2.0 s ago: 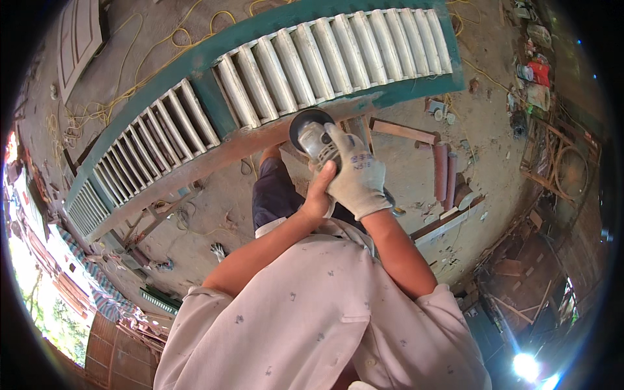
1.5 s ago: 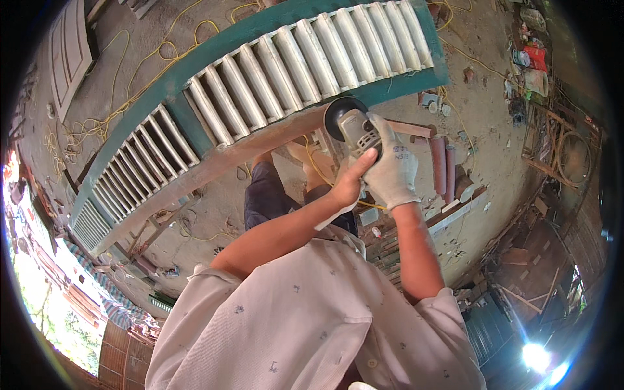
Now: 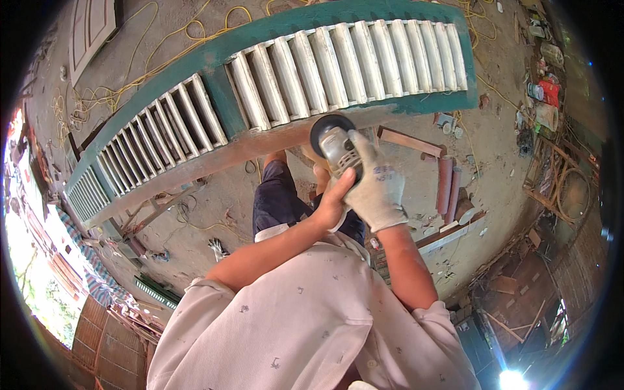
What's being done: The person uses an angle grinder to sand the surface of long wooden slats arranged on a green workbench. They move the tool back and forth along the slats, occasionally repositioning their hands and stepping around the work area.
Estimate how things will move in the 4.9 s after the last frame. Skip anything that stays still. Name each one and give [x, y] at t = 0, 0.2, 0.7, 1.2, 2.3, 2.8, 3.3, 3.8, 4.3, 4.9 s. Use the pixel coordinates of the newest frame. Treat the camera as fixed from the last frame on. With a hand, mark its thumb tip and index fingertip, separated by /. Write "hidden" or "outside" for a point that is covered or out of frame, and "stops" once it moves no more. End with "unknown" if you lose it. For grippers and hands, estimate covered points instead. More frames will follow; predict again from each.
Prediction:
angle grinder with sanding disc: [340, 154] [305, 163] [343, 150] [390, 139] [386, 142] [407, 136] [431, 129] [394, 141] [429, 129] [438, 130]
left hand: [347, 169]/[363, 162] [310, 177]/[334, 168] [347, 166]/[364, 157] [392, 154]/[405, 155] [392, 158]/[405, 155] [414, 150]/[420, 150] [440, 144]/[443, 148] [401, 155]/[411, 154] [436, 142]/[440, 147] [441, 145]/[444, 150]
right hand: [342, 174]/[353, 133] [313, 182]/[314, 143] [348, 172]/[354, 130] [389, 161]/[403, 121] [389, 163]/[401, 124] [408, 156]/[421, 120] [430, 147]/[445, 118] [401, 159]/[413, 126] [432, 147]/[443, 120] [438, 147]/[451, 121]

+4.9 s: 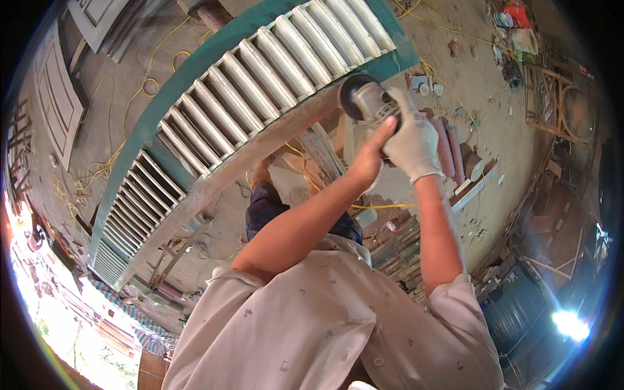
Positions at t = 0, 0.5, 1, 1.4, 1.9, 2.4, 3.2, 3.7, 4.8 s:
angle grinder with sanding disc: [376, 107] [316, 146] [281, 165] [332, 137] [236, 199] [386, 168] [457, 214] [506, 202] [524, 109]
left hand: [385, 122]/[398, 124] [329, 160]/[350, 149] [294, 181]/[316, 165] [341, 153]/[360, 148] [240, 212]/[272, 188] [381, 221]/[381, 198] [334, 253]/[316, 229] [283, 283]/[271, 278] [417, 120]/[399, 115]
right hand: [380, 127]/[386, 92] [330, 161]/[327, 125] [297, 181]/[290, 147] [337, 158]/[337, 121] [248, 212]/[237, 183] [377, 160]/[402, 137] [499, 217]/[488, 189] [537, 203]/[530, 178] [545, 94]/[536, 81]

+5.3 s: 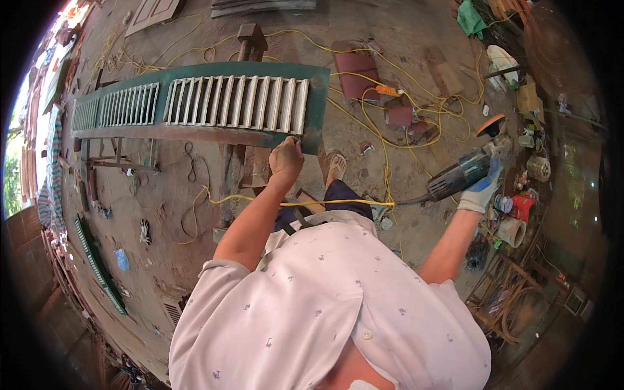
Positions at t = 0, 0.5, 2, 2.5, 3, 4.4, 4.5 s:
angle grinder with sanding disc: [470, 166] [443, 150] [439, 156] [437, 144] [423, 148] [330, 142] [305, 149]
left hand: [301, 143]/[295, 142] [247, 186]/[242, 187] [290, 147]/[287, 145] [316, 85]/[313, 84] [297, 119]/[291, 97] [326, 182]/[332, 172] [309, 173]/[322, 172]
right hand: [495, 157]/[489, 147] [461, 136]/[463, 128] [454, 143]/[457, 138] [452, 132]/[455, 127] [433, 133]/[437, 127] [321, 159]/[341, 130] [296, 168]/[315, 138]

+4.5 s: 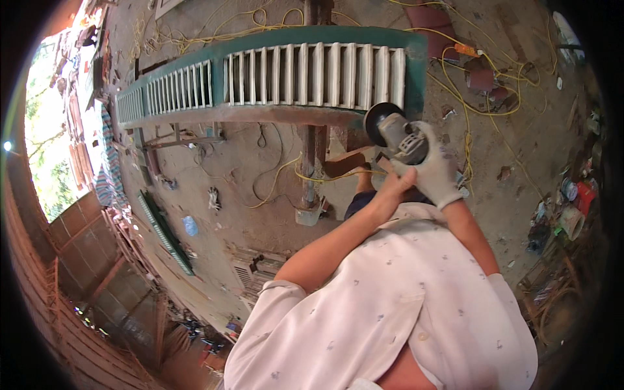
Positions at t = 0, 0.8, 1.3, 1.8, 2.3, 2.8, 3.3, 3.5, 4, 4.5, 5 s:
angle grinder with sanding disc: [403, 139] [304, 137] [306, 135] [348, 142] [340, 139] [364, 147] [389, 149] [381, 148] [336, 138] [356, 146] [396, 151]
left hand: [412, 173]/[418, 163] [305, 146]/[327, 141] [308, 146]/[330, 142] [348, 154]/[365, 152] [343, 152]/[362, 152] [368, 159]/[382, 156] [391, 163]/[404, 162] [383, 161]/[397, 161] [336, 147]/[357, 145] [358, 157]/[376, 155] [400, 165]/[413, 168]
right hand: [394, 164]/[414, 126] [308, 153]/[320, 120] [310, 153]/[322, 121] [340, 162]/[362, 129] [340, 159]/[357, 128] [360, 168]/[384, 138] [376, 166]/[401, 141] [371, 167]/[396, 140] [335, 156]/[354, 127] [354, 165]/[374, 135] [382, 167]/[409, 143]

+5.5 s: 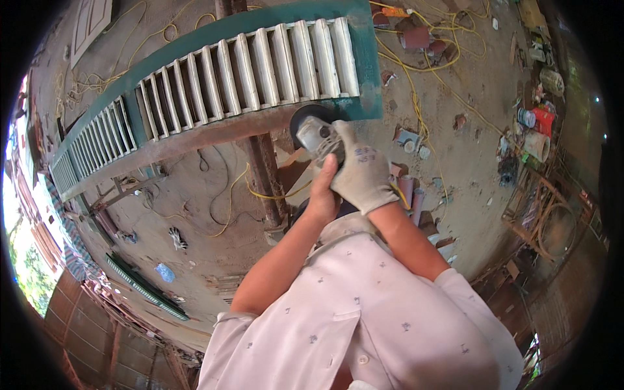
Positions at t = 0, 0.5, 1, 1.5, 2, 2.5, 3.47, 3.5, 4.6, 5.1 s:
angle grinder with sanding disc: [321, 140] [346, 136] [352, 135] [367, 140] [314, 147] [350, 136] [350, 136] [352, 136] [366, 138] [368, 135]
left hand: [329, 154]/[349, 146] [358, 153]/[370, 143] [365, 150]/[372, 142] [380, 161]/[387, 151] [320, 163]/[340, 152] [356, 149]/[370, 144] [357, 151]/[372, 149] [359, 150]/[375, 148] [376, 154]/[390, 150] [379, 149]/[391, 146]
right hand: [330, 162]/[343, 123] [343, 160]/[362, 125] [346, 160]/[366, 124] [356, 169]/[380, 125] [319, 171]/[315, 131] [342, 158]/[349, 116] [352, 156]/[355, 116] [354, 154]/[357, 115] [367, 159]/[371, 119] [368, 156]/[374, 115]

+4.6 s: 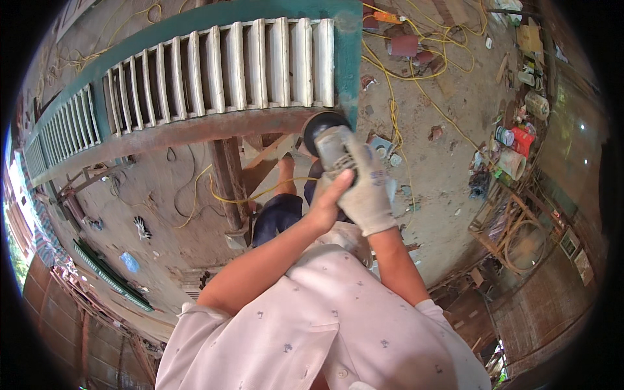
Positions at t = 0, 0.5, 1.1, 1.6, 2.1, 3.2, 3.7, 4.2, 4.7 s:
angle grinder with sanding disc: [335, 152] [338, 149] [363, 145] [274, 149] [331, 150] [358, 147] [373, 127] [365, 142] [364, 145]
left hand: [344, 171]/[360, 166] [348, 166]/[361, 161] [374, 161]/[385, 156] [283, 168]/[309, 154] [341, 167]/[356, 161] [369, 164]/[382, 160] [385, 142]/[396, 139] [380, 156]/[390, 149] [379, 159]/[388, 150]
right hand: [334, 175]/[343, 133] [336, 171]/[346, 128] [358, 166]/[372, 122] [289, 172]/[279, 132] [326, 171]/[335, 125] [359, 168]/[367, 122] [376, 149]/[381, 103] [372, 161]/[374, 116] [370, 165]/[372, 122]

